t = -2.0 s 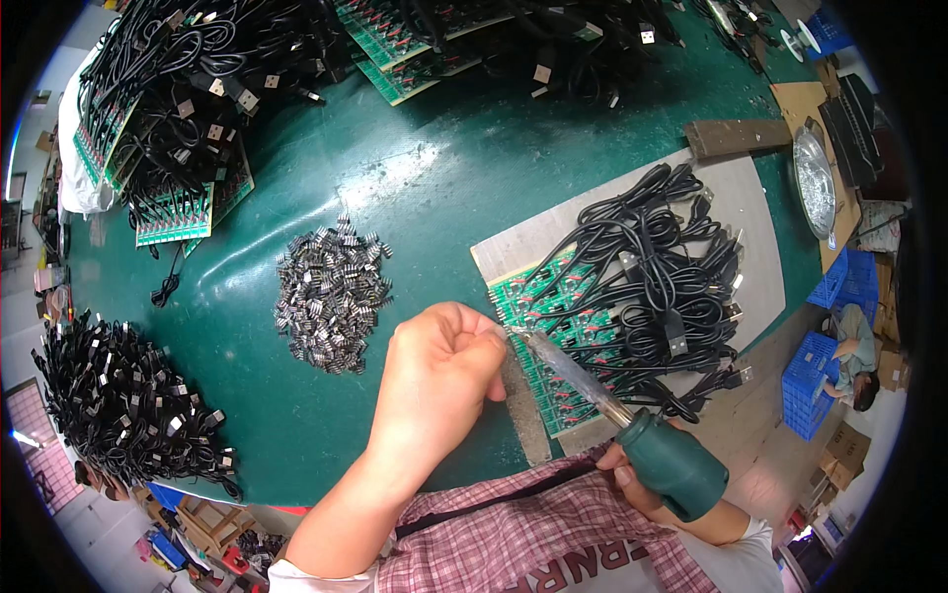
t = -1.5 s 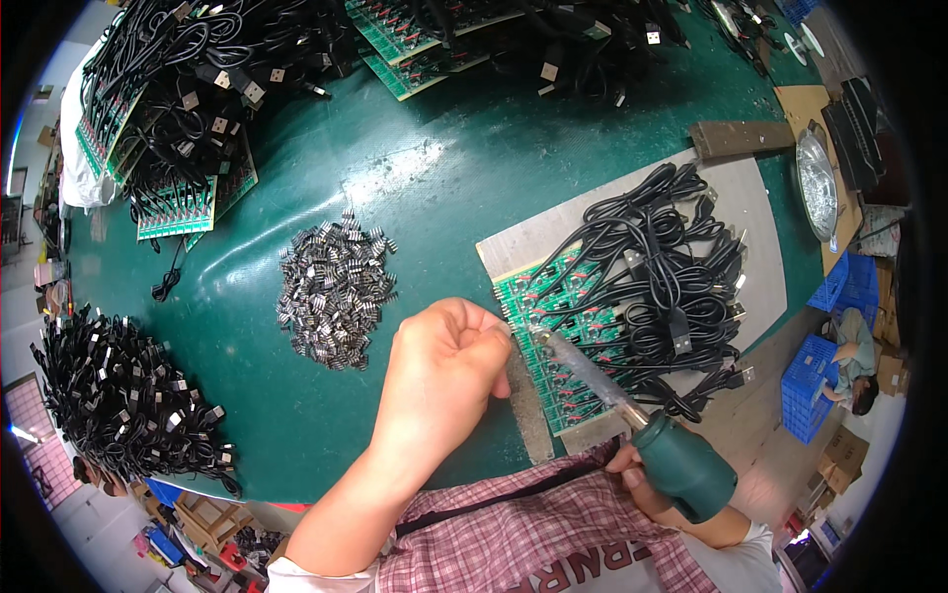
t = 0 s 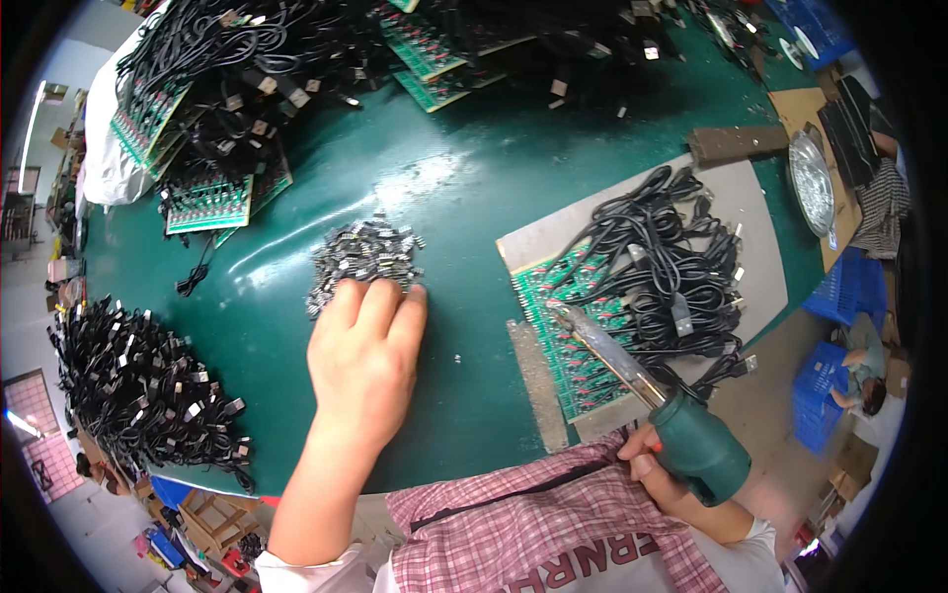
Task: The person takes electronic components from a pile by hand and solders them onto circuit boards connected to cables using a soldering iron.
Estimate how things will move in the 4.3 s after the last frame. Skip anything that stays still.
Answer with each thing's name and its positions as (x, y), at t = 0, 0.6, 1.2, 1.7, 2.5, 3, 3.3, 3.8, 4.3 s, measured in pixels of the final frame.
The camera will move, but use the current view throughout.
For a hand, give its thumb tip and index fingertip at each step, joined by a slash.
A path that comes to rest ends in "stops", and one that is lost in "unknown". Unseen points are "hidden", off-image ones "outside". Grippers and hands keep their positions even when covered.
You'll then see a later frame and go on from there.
green soldering iron: (673, 414) (641, 391) (655, 372) (663, 429) (661, 435) (652, 438) (671, 437) (855, 259) (667, 434)
small electronic component: hidden (599, 443) (563, 411) (536, 337) (534, 334) (535, 335) (541, 334) (528, 335) hidden
left hand: (402, 320)/(415, 295) (584, 460)/(582, 442) (559, 403)/(559, 405) (529, 329)/(528, 345) (529, 329)/(527, 342) (524, 333)/(523, 348) (531, 326)/(529, 341) (522, 327)/(520, 342) (393, 336)/(393, 319)
right hand: (631, 458)/(631, 441) (600, 453)/(601, 423) (609, 449)/(612, 439) (630, 474)/(624, 448) (627, 479)/(631, 448) (635, 462)/(634, 461) (632, 468)/(636, 449) (827, 297)/(833, 287) (641, 463)/(642, 456)

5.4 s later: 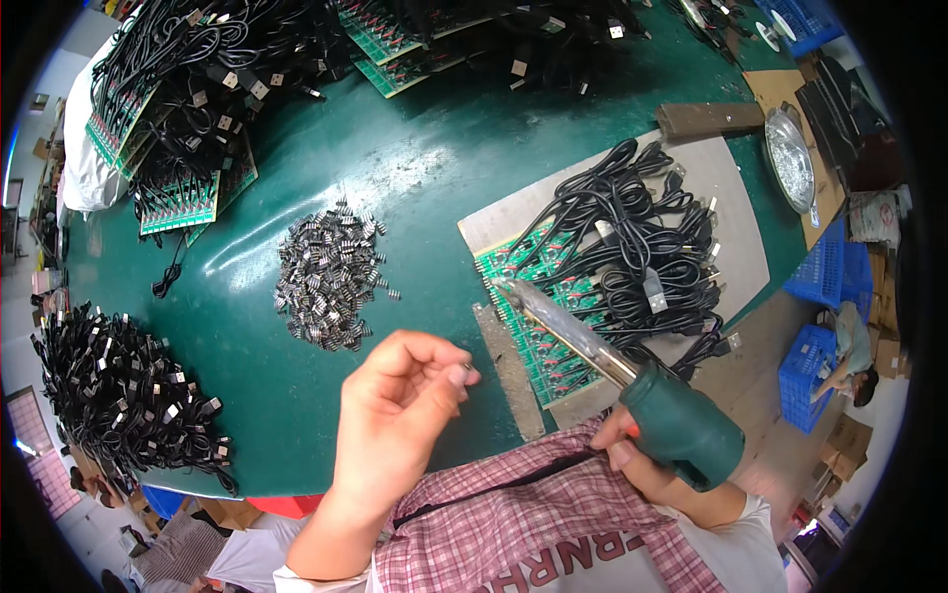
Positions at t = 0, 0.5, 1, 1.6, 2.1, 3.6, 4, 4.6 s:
green soldering iron: (646, 388) (588, 352) (564, 339) (634, 368) (645, 420) (654, 430) (655, 423) (663, 415)
small electronic component: (468, 366) (543, 425) (548, 428) (501, 340) (507, 331) (511, 330) (510, 330) hidden
left hand: (461, 369)/(458, 358) (524, 424)/(535, 410) (534, 438)/(545, 420) (489, 350)/(494, 352) (494, 336)/(497, 344) (498, 336)/(498, 346) (496, 335)/(496, 346) (500, 382)/(502, 371)
right hand: (605, 451)/(601, 430) (566, 446)/(563, 414) (550, 450)/(556, 427) (597, 450)/(594, 422) (622, 458)/(619, 446) (615, 473)/(617, 449) (621, 468)/(616, 450) (619, 459)/(615, 443)

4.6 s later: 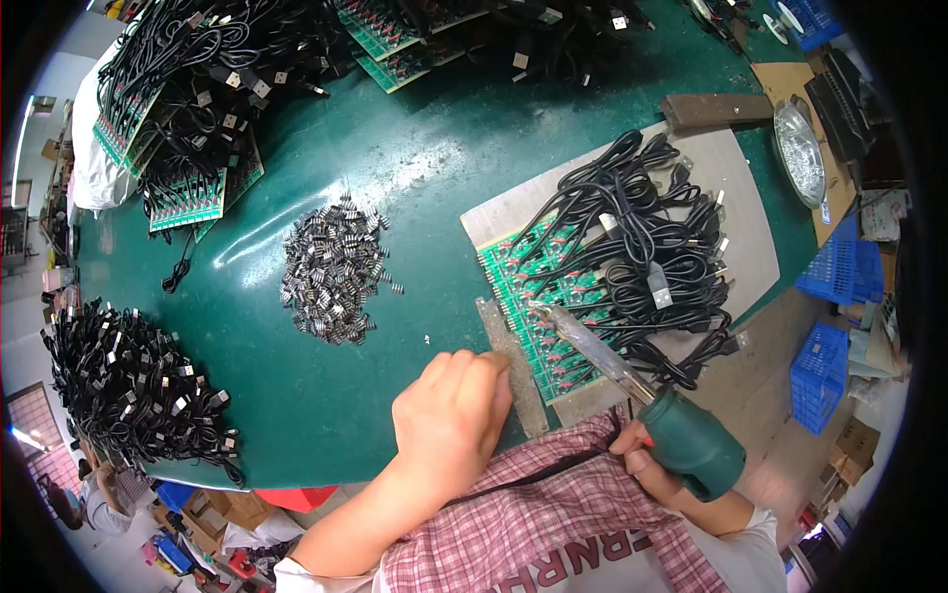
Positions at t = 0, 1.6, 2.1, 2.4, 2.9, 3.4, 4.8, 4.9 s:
green soldering iron: (667, 412) (650, 423) (642, 424) (646, 429) (643, 435) (656, 430) (588, 321) (581, 325)
small electronic component: (504, 359) (512, 343) (512, 341) (512, 341) (513, 341) (513, 345) hidden hidden
left hand: (499, 379)/(500, 368) (501, 342)/(504, 354) (506, 340)/(504, 351) (503, 341)/(502, 351) (502, 341)/(502, 353) (504, 339)/(503, 350) (548, 417)/(548, 406) (546, 422)/(545, 411)
right hand: (622, 457)/(618, 440) (628, 462)/(624, 448) (625, 455)/(622, 449) (627, 458)/(623, 451) (628, 461)/(623, 458) (626, 464)/(626, 451) (565, 423)/(571, 407) (562, 428)/(568, 407)

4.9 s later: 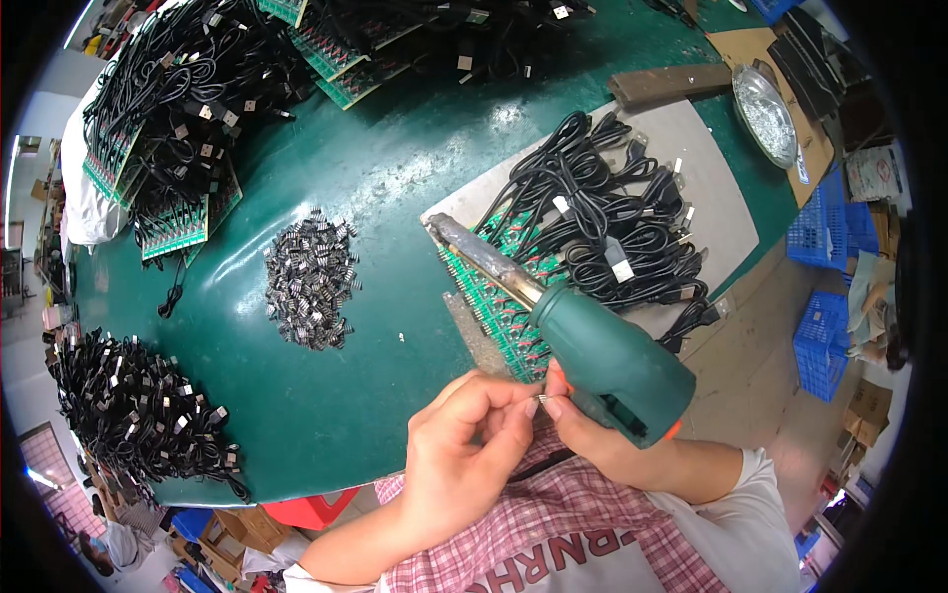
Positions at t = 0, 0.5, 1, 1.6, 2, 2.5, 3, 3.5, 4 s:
green soldering iron: (555, 308) (615, 349) (646, 413) (647, 416) (637, 421) (656, 425) (653, 414) (652, 405) (634, 356)
small electronic component: (541, 399) (494, 351) (498, 345) (498, 342) (500, 341) (499, 343) hidden hidden hidden
left hand: (528, 406)/(526, 396) (482, 362)/(487, 368) (488, 344)/(484, 360) (486, 343)/(482, 358) (487, 345)/(484, 359) (488, 342)/(484, 358) (407, 334)/(418, 338) (349, 349)/(349, 326) (416, 368)/(415, 363)
right hand: (546, 413)/(550, 391) (583, 427)/(574, 406) (621, 468)/(613, 441) (622, 461)/(620, 441) (625, 450)/(621, 446) (635, 452)/(631, 448) (626, 455)/(623, 440) (623, 448)/(620, 436) (595, 440)/(585, 409)

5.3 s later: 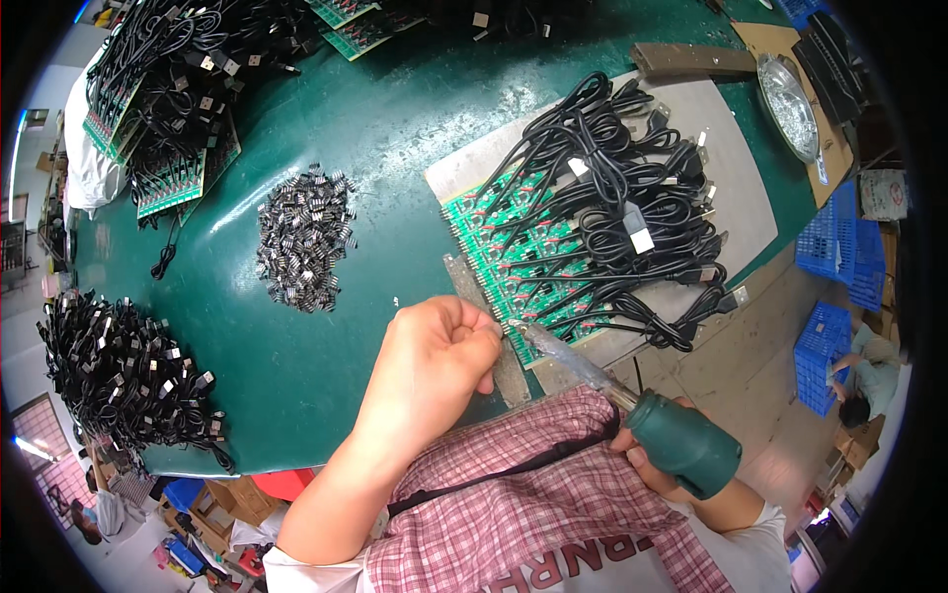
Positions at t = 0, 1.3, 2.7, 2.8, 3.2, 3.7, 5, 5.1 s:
green soldering iron: (647, 414) (647, 424) (787, 350) (879, 252) hidden hidden (679, 406) (681, 401)
small electronic component: hidden hidden hidden hidden hidden hidden (344, 304) (382, 326)
left hand: (494, 327)/(495, 339) (498, 324)/(496, 338) (482, 335)/(486, 341) (485, 333)/(488, 340) (361, 315)/(372, 316) (321, 321)/(316, 313) (339, 310)/(338, 297) (373, 328)/(372, 308)
right hand: (633, 443)/(627, 442) (633, 448)/(629, 447) (732, 405)/(739, 370) (825, 302)/(831, 277) unknown

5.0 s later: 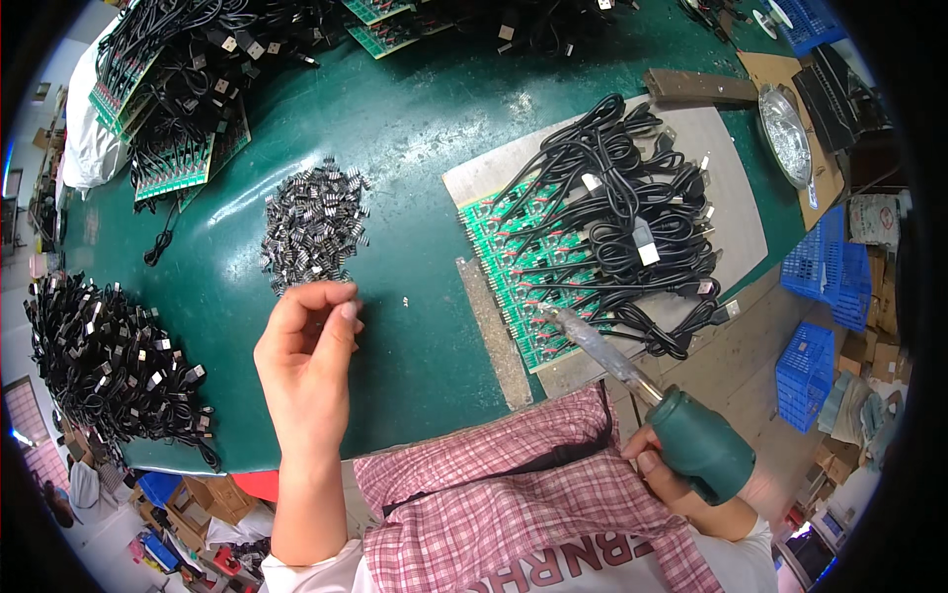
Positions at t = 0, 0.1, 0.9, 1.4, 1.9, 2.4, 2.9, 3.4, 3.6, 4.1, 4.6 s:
green soldering iron: (671, 411) (674, 406) (556, 328) (650, 407) (643, 427) (638, 426) (639, 429) (640, 437) (644, 432) (642, 436) (650, 431)
small electronic component: (355, 301) (395, 324) (552, 415) (511, 349) stops
left hand: (350, 306)/(349, 293) (386, 326)/(384, 306) (538, 430)/(542, 415) (498, 351)/(503, 364) (510, 347)/(507, 358) (507, 346)/(505, 357) unknown
right hand: (631, 469)/(629, 453) (632, 458)/(629, 445) (558, 441)/(554, 403) (612, 467)/(609, 448) (630, 454)/(628, 443) (627, 451)/(625, 449) (629, 454)/(625, 453) (629, 457)/(627, 456) (626, 457)/(626, 455) (630, 458)/(627, 456) (634, 454)/(633, 454)

